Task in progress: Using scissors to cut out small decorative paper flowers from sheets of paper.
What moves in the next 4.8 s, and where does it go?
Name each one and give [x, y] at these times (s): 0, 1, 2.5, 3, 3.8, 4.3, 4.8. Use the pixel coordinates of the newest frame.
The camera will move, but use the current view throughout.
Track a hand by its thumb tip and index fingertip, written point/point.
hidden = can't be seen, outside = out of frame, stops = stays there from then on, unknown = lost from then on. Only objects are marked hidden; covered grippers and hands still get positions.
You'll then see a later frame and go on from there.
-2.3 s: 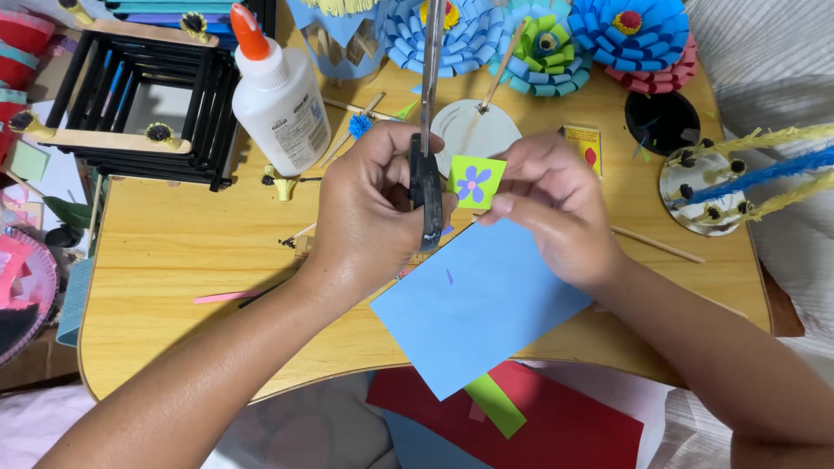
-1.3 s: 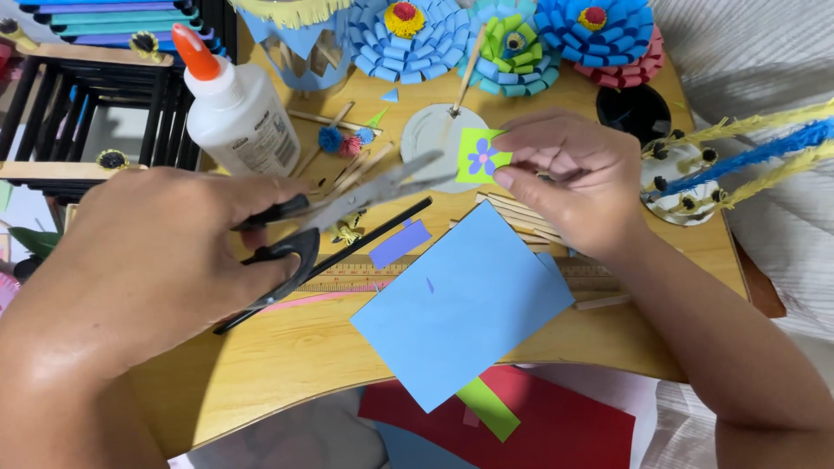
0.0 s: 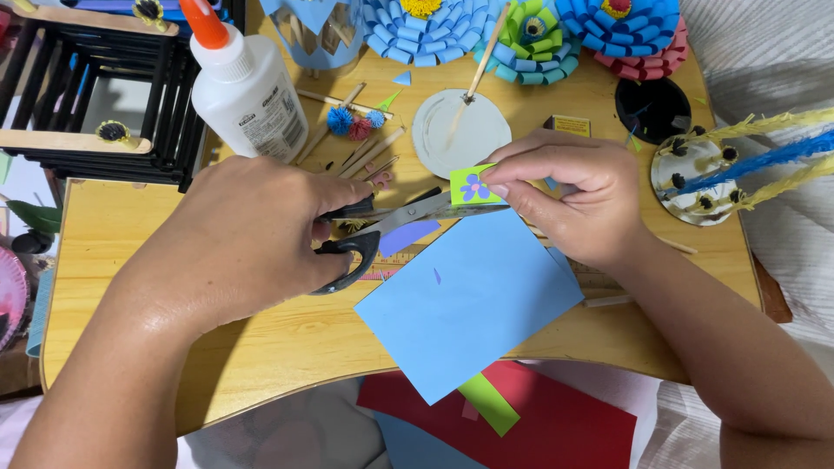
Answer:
black-handled scissors: [401, 216] [400, 216] [367, 193] [435, 190] [424, 199] [431, 202] [432, 202]
small green paper with purple flower: [476, 186] [472, 184] [521, 113] [519, 124] [496, 152] [492, 157] [488, 157]
left hand: [338, 256]/[363, 203] [336, 257]/[361, 193] [308, 246]/[341, 184] [394, 249]/[385, 220] [369, 252]/[374, 220] [381, 255]/[387, 220] [383, 253]/[383, 221]
right hand: [498, 179]/[491, 180] [495, 177]/[488, 179] [527, 135]/[540, 105] [522, 152]/[551, 109] [504, 180]/[509, 145] [501, 183]/[505, 148] [500, 183]/[501, 149]

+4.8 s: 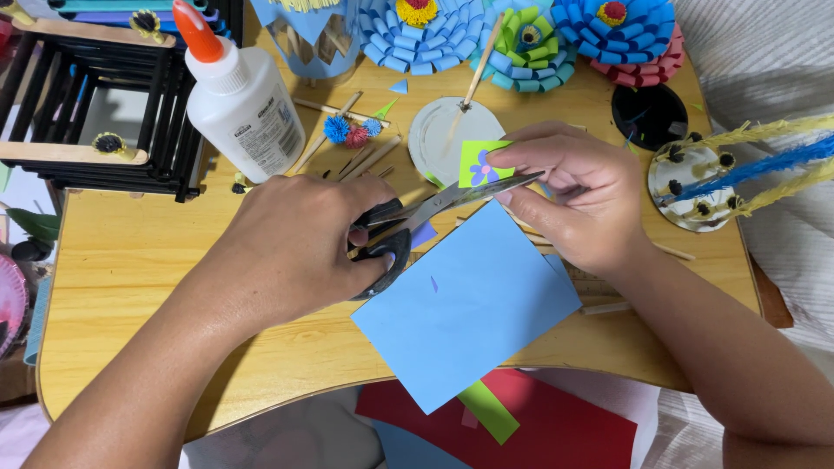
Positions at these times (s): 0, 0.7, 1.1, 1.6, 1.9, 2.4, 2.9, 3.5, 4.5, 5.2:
black-handled scissors: [429, 210] [436, 203] [439, 198] [438, 196] [443, 196] [451, 190] [458, 189] [460, 190] [457, 191] [464, 191]
small green paper with purple flower: [485, 165] [498, 156] [500, 149] [496, 146] [500, 145] [507, 140] [510, 140] [508, 140] [518, 137] [519, 139]
left hand: [380, 261]/[380, 229] [384, 259]/[392, 221] [386, 256]/[397, 217] [390, 252]/[400, 216] [398, 250]/[411, 213] [404, 246]/[416, 221] [414, 247]/[427, 217] [418, 249]/[438, 206] [421, 252]/[425, 182] [431, 250]/[439, 183]
right hand: [496, 191]/[497, 157] [499, 181]/[518, 114] [511, 162]/[552, 68] [505, 165]/[505, 135] [505, 164]/[507, 131] [512, 160]/[519, 153] [515, 162]/[561, 79] [513, 165]/[554, 82] [524, 153]/[570, 62] [520, 163]/[562, 78]

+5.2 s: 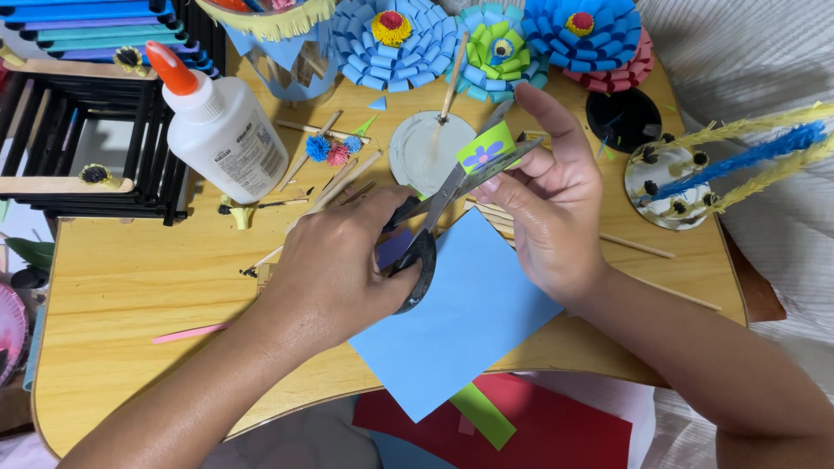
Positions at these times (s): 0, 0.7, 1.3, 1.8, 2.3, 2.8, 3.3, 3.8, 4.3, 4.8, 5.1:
black-handled scissors: [438, 205] [436, 203] [436, 203] [434, 203] [433, 204] [432, 207] [393, 151] [379, 163] [389, 170] [374, 165] [374, 168]
small green paper with purple flower: [487, 152] [486, 154] [484, 155] [478, 158] [477, 160] [475, 162] [462, 175] [434, 214] [434, 220] [438, 215] [433, 220]
left hand: [408, 264]/[414, 198] [407, 262]/[415, 196] [404, 263]/[413, 200] [400, 263]/[408, 200] [398, 263]/[408, 201] [402, 265]/[404, 194] [411, 224]/[388, 164] [417, 222]/[395, 176] [421, 231]/[400, 179] [417, 216]/[389, 176] [411, 223]/[392, 178]
right hand: [488, 175]/[525, 91] [482, 181]/[523, 93] [480, 179]/[520, 93] [473, 183]/[512, 99] [473, 184]/[508, 97] [472, 187]/[507, 98] [455, 199]/[473, 135] [425, 241]/[427, 191] [436, 225]/[438, 178] [444, 216]/[453, 175] [438, 226]/[450, 186]

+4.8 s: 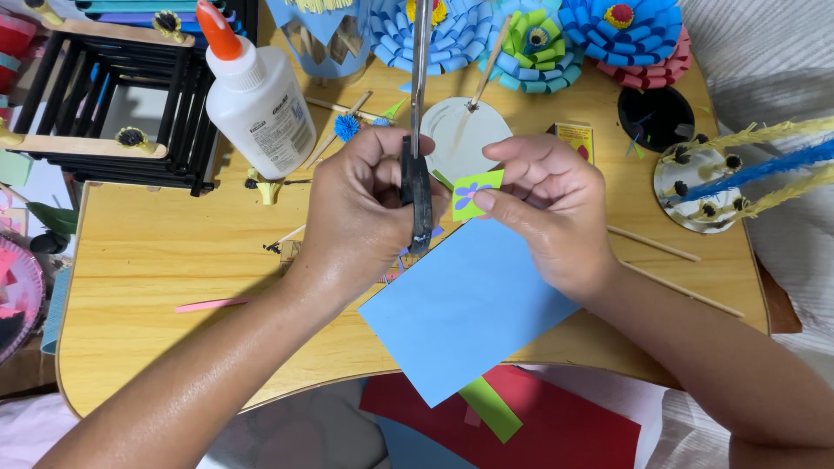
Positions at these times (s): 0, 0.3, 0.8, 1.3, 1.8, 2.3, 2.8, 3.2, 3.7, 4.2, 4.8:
black-handled scissors: [416, 141] [415, 143] [416, 144] [416, 141] [412, 141] [435, 151] [445, 155] [427, 184] [446, 200] [452, 201] [453, 200]
small green paper with purple flower: [474, 195] [469, 201] [468, 204] [468, 207] [493, 173] [479, 190] [495, 180] [548, 141] [542, 148] [536, 156] [534, 158]
left hand: [454, 194]/[428, 153] [449, 201]/[432, 155] [446, 207]/[433, 157] [441, 198]/[426, 159] [432, 196]/[425, 156] [462, 205]/[449, 174] [476, 207]/[447, 172] [380, 244]/[371, 229] [394, 257]/[412, 223] stops
right hand: [479, 198]/[492, 156] [472, 207]/[486, 168] [472, 207]/[485, 166] [472, 212]/[488, 167] [497, 174]/[510, 128] [481, 195]/[499, 143] [476, 200]/[505, 121] [530, 156]/[569, 66] [516, 173]/[556, 70] [515, 179]/[547, 80] [513, 181]/[545, 82]

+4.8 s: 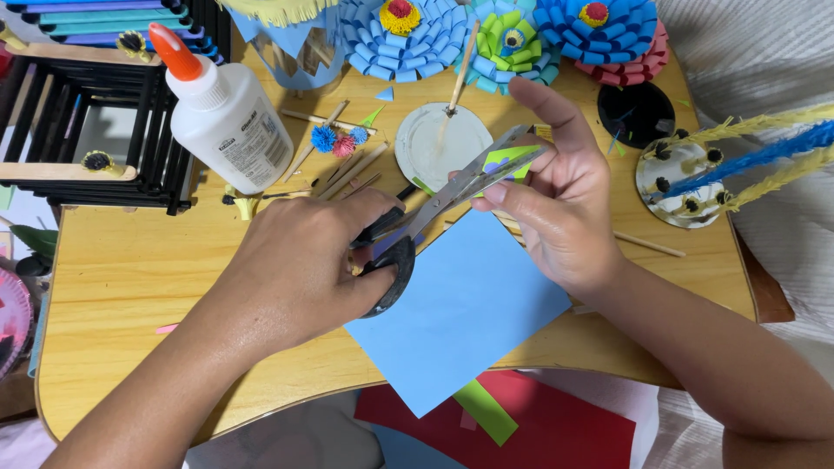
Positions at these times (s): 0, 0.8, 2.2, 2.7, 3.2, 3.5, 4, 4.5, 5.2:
black-handled scissors: [430, 210] [427, 213] [370, 211] [407, 214] [389, 212] [395, 214] [410, 221] [409, 230] [411, 234]
small green paper with purple flower: [508, 164] [505, 165] [514, 142] [513, 148] [513, 137] [499, 148] [474, 171] [490, 170] [473, 180]
left hand: [379, 272]/[392, 236] [375, 273]/[381, 244] [326, 272]/[349, 213] [351, 273]/[377, 206] [333, 270]/[358, 207] [328, 272]/[364, 206] [354, 273]/[375, 230] [351, 280]/[367, 235] [356, 275]/[352, 250]
right hand: [488, 188]/[516, 87] [479, 195]/[510, 89] [499, 161]/[522, 88] [500, 164]/[524, 94] [505, 159]/[506, 142] [494, 184]/[495, 150] [485, 195]/[465, 182] [487, 186]/[485, 177] [469, 193]/[475, 186]

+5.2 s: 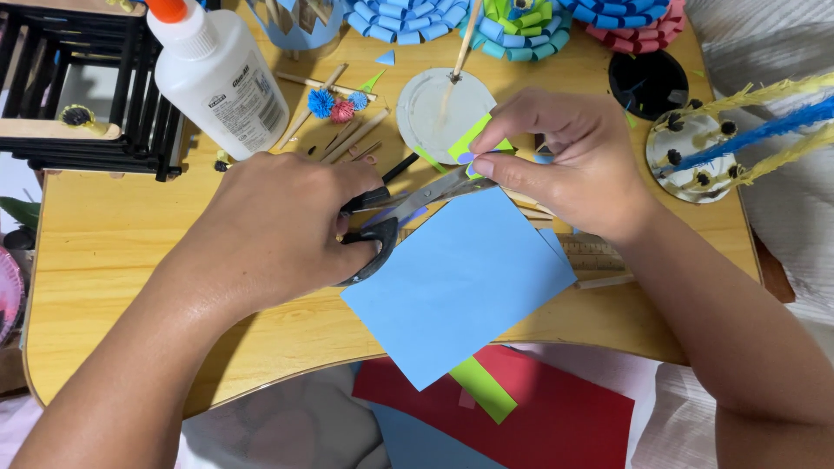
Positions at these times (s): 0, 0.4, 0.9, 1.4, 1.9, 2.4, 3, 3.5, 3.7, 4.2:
black-handled scissors: [413, 203] [413, 203] [414, 203] [412, 206] [411, 205] [410, 200] [411, 192] [414, 186] stops
small green paper with purple flower: [480, 146] [475, 150] [471, 154] [471, 157] [473, 152] [477, 144] [483, 132] [488, 122] stops
left hand: [356, 245]/[352, 219] [357, 246]/[351, 217] [358, 243]/[349, 218] [350, 243]/[358, 218] [350, 239]/[344, 236] [351, 242]/[368, 223] [350, 241]/[379, 177] [355, 237]/[381, 174] [354, 239]/[382, 181] [357, 236]/[376, 173]
right hand: [474, 160]/[481, 152] [470, 161]/[476, 155] [467, 163]/[472, 159] [465, 167]/[471, 163] [476, 156]/[471, 155] [530, 162]/[476, 156] [492, 167]/[482, 144] [485, 161]/[482, 133] [489, 157]/[484, 132] [493, 154]/[490, 128]

